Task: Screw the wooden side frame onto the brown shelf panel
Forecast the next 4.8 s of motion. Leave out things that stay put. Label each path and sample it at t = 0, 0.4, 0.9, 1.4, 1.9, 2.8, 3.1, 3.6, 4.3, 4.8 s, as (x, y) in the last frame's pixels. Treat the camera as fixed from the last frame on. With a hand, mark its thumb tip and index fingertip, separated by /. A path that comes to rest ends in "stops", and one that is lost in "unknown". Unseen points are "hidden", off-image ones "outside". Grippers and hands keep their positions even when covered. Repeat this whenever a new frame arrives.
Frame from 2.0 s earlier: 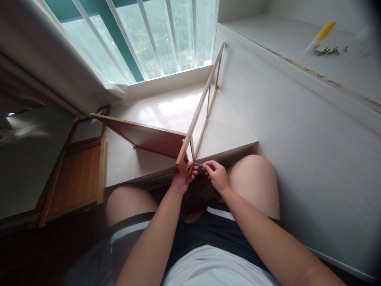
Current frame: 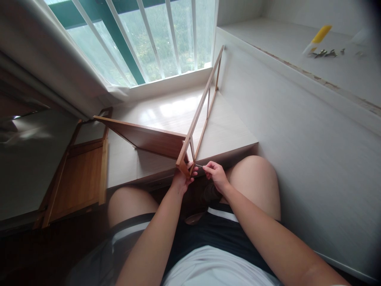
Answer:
right hand: (204, 167)/(207, 171) (204, 166)/(203, 165) (206, 173)/(201, 165) (206, 168)/(201, 163) (206, 164)/(205, 173) (206, 163)/(203, 167) (206, 164)/(203, 169) (205, 166)/(202, 169) (205, 168)/(202, 168) (204, 165)/(205, 173)

